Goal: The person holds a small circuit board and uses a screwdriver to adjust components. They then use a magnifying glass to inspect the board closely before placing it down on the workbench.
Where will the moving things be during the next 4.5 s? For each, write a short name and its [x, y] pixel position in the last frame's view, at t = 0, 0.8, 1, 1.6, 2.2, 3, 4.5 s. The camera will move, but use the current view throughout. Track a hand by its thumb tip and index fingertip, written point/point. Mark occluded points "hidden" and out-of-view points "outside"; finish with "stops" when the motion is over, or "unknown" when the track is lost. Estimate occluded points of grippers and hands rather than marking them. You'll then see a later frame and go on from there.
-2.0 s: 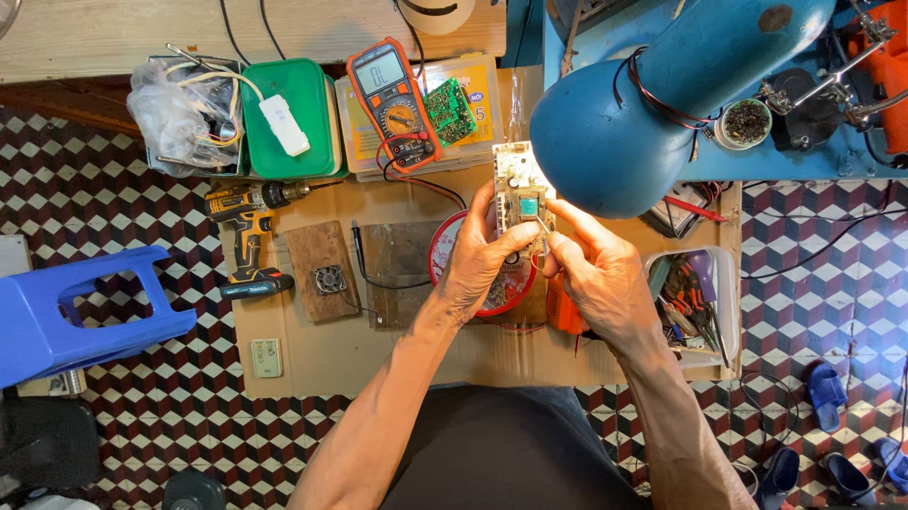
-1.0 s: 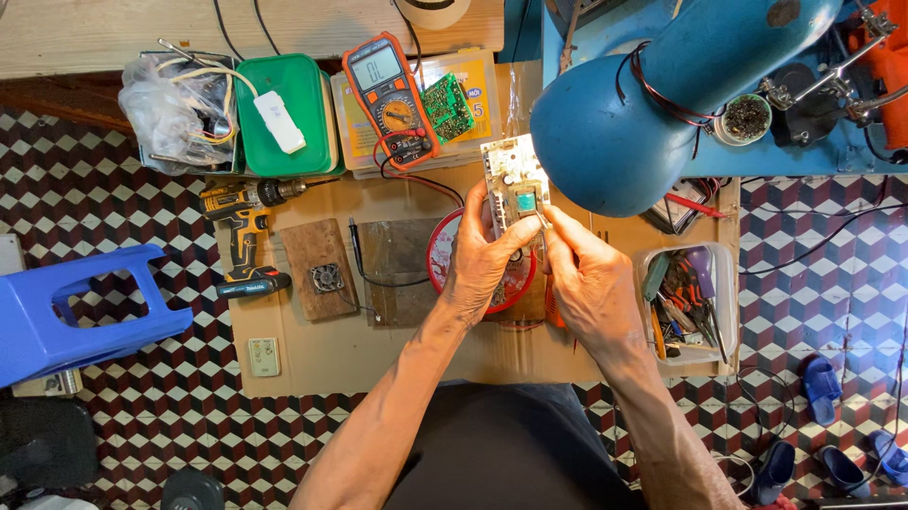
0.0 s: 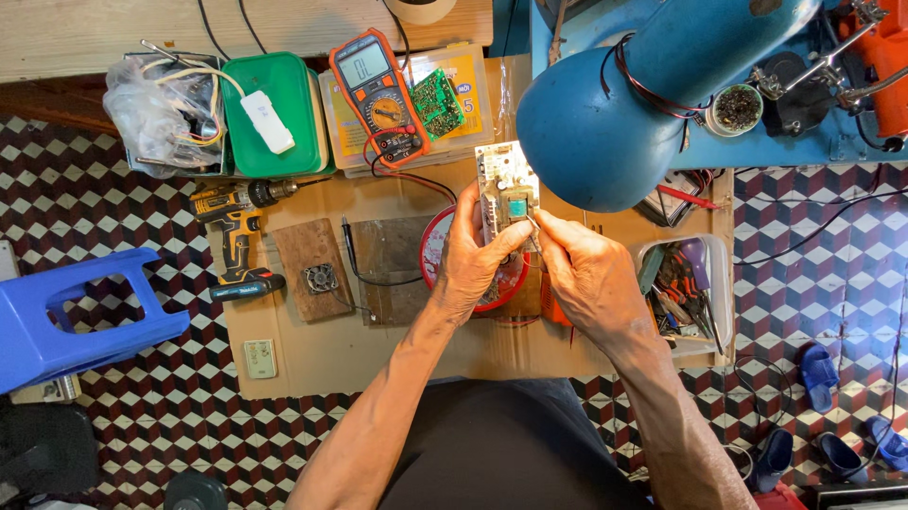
right hand: [544, 235]/[537, 208] [538, 238]/[530, 211] [539, 242]/[530, 219] [541, 246]/[532, 227] [540, 238]/[532, 209] [548, 239]/[541, 216] [539, 242]/[532, 223]

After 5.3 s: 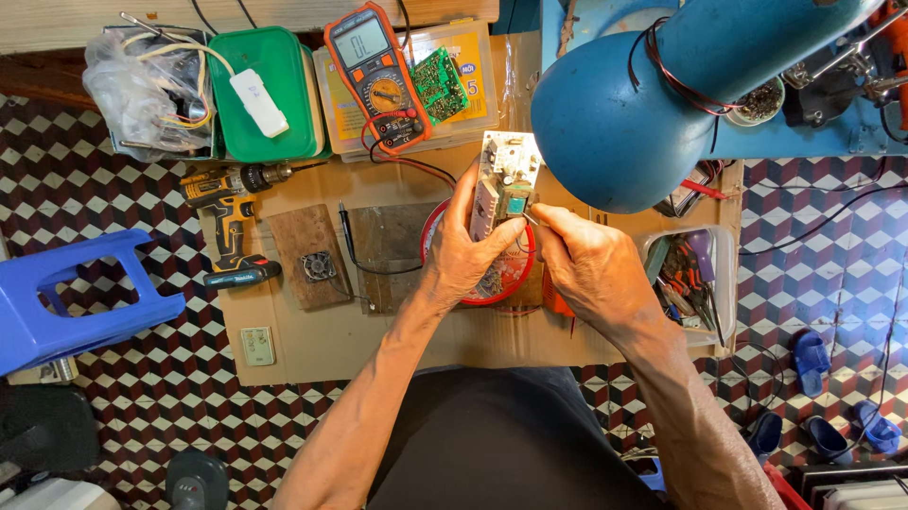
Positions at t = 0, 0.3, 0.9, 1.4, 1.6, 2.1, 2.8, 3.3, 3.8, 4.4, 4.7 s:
small white circuit board with teal transformer: [505, 193] [505, 192] [510, 196] [518, 197] [511, 193] [509, 198] [510, 201] [497, 229] stops
thin metal screwdriver-like pick: [532, 220] [532, 218] [534, 218] [540, 206] [538, 215] [534, 221] [531, 223] [508, 245] stops
left hand: [521, 224]/[489, 156] [522, 223]/[489, 153] [526, 221]/[498, 165] [531, 218]/[508, 171] [525, 218]/[500, 167] [521, 227]/[485, 160] [517, 225]/[490, 158] [481, 236]/[496, 199] [479, 237]/[498, 203] stops
right hand: [540, 232]/[536, 211] [537, 230]/[535, 210] [543, 230]/[540, 210] [548, 220]/[549, 200] [546, 227]/[543, 207] [546, 233]/[540, 209] [545, 236]/[542, 205] [522, 254]/[511, 226] [516, 255]/[505, 226] [519, 254]/[506, 232] [519, 263]/[512, 232]

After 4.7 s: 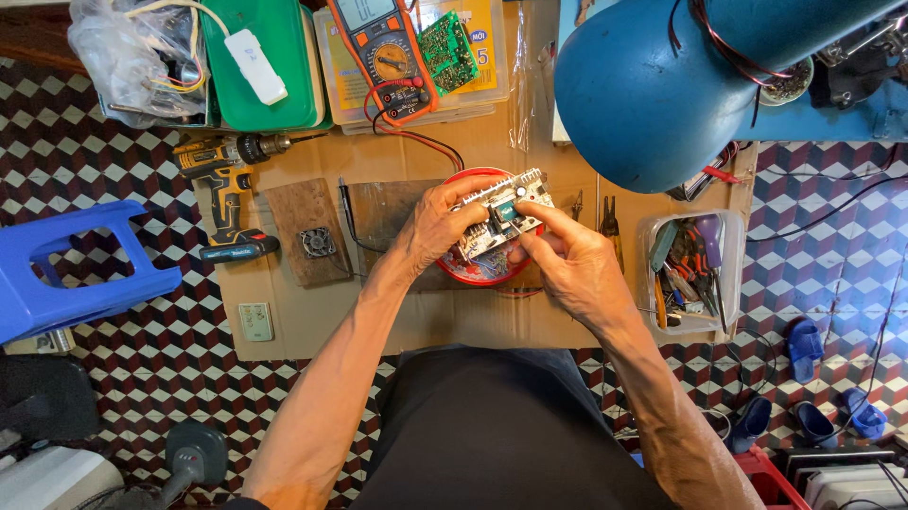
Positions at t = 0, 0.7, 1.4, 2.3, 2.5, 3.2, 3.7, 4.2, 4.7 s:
thin metal screwdriver-like pick: [516, 231] [515, 231] [514, 232] [530, 222] [536, 220] [529, 222] [518, 223] [528, 206] [547, 228]
left hand: [486, 208]/[503, 186] [485, 215]/[503, 184] [484, 216]/[505, 183] [489, 215]/[506, 184] [487, 214]/[504, 185] [492, 215]/[505, 182] [501, 206]/[511, 177] [502, 211]/[514, 177] [495, 226]/[499, 187]
right hand: [526, 242]/[519, 210] [525, 241]/[515, 210] [523, 241]/[518, 209] [533, 230]/[523, 203] [540, 229]/[537, 202] [526, 227]/[529, 216] [530, 228]/[533, 220] [534, 210]/[538, 204] [557, 231]/[547, 207]

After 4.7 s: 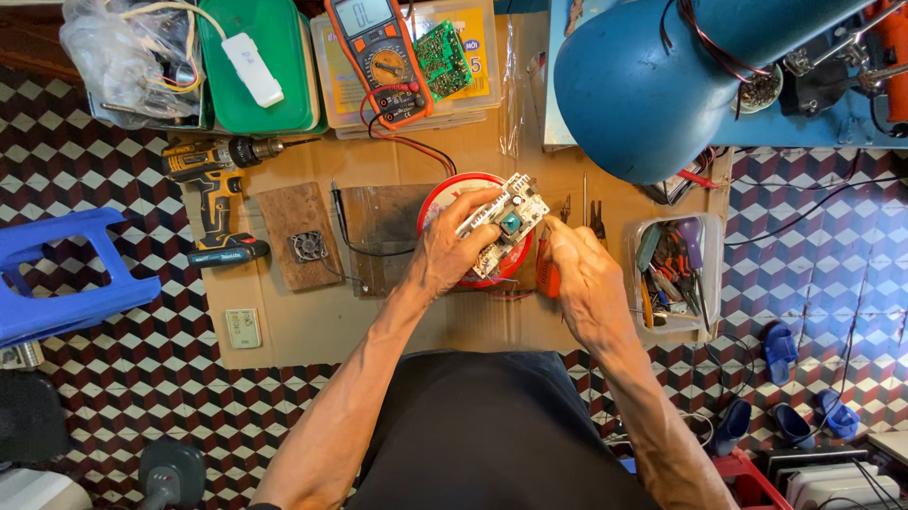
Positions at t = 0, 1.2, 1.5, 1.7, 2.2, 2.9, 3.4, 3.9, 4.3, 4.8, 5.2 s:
small white circuit board with teal transformer: [504, 225] [505, 211] [505, 205] [503, 204] [507, 214] [507, 211] [511, 211] [508, 210] [511, 211] stops
thin metal screwdriver-like pick: [546, 231] [549, 210] [547, 208] [547, 207] [537, 243] [525, 229] [528, 224] [523, 224] [526, 226] [526, 222] [533, 231]
left hand: [495, 229]/[499, 192] [500, 220]/[497, 208] [493, 209]/[489, 199] [493, 208]/[489, 201] [498, 211]/[482, 163] [498, 211]/[480, 160] [500, 211]/[485, 157] [500, 211]/[485, 158] [501, 212]/[487, 160] stops
right hand: [557, 233]/[546, 211] [517, 210]/[525, 201] [516, 205]/[520, 206] [515, 200]/[517, 203] [543, 237]/[537, 235] [531, 238]/[527, 222] [536, 228]/[526, 219] [528, 232]/[523, 222] [527, 235]/[523, 222] [530, 223]/[530, 222] [540, 245]/[536, 222]

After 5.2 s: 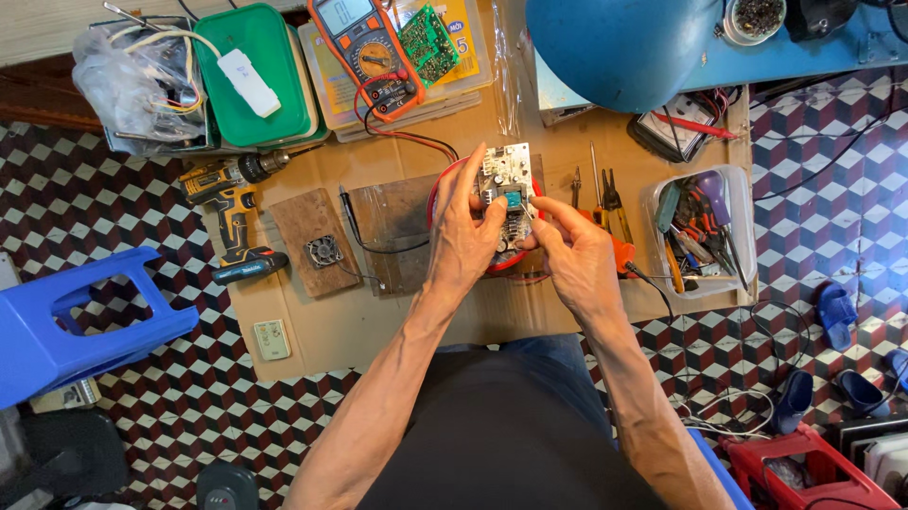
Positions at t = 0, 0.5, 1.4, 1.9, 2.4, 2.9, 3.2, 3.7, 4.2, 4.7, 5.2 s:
right hand: [538, 224]/[532, 203] [534, 220]/[525, 203] [526, 221]/[528, 203] [528, 221]/[524, 201] [527, 220]/[522, 202] [525, 216]/[523, 198] [524, 212]/[522, 200] [528, 217]/[523, 203] [530, 216]/[525, 205] [523, 214]/[523, 204] [524, 211]/[525, 201]

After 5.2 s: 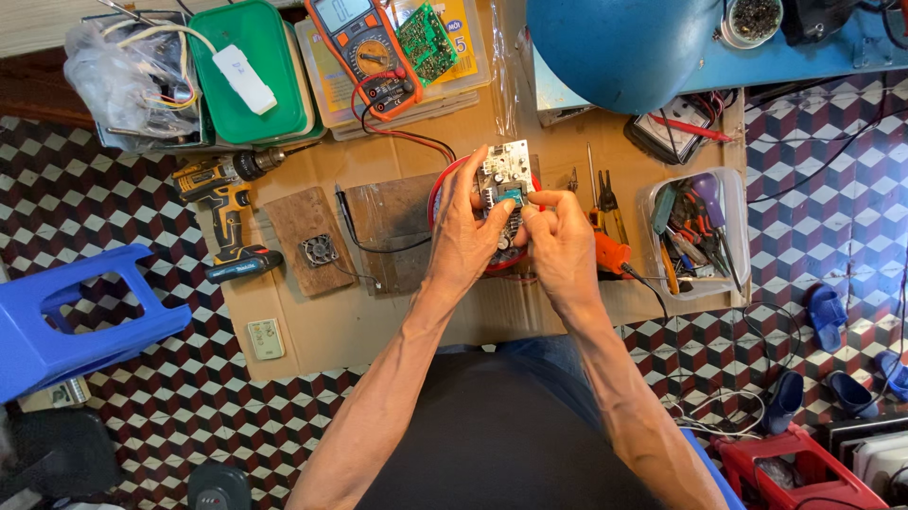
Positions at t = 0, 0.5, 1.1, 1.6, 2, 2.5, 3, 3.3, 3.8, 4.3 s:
thin metal screwdriver-like pick: [525, 203] [526, 202] [528, 209] [524, 206] [519, 205] [521, 203] [510, 200] [560, 208] [549, 185] hidden
left hand: [508, 205]/[482, 149] [511, 206]/[484, 151] [506, 203]/[491, 180] [509, 204]/[499, 183] [510, 208]/[509, 183] [509, 223]/[517, 187] [511, 224]/[500, 179] [524, 210]/[509, 189] [524, 200]/[516, 191] [518, 199]/[509, 198]
right hand: [528, 211]/[528, 200] [529, 208]/[532, 198] [536, 216]/[536, 213] [527, 210]/[532, 209] [525, 209]/[531, 210] [526, 209]/[535, 210] [516, 213]/[525, 209] [563, 217]/[565, 214] [561, 192]/[553, 198] [542, 169]/[534, 191]

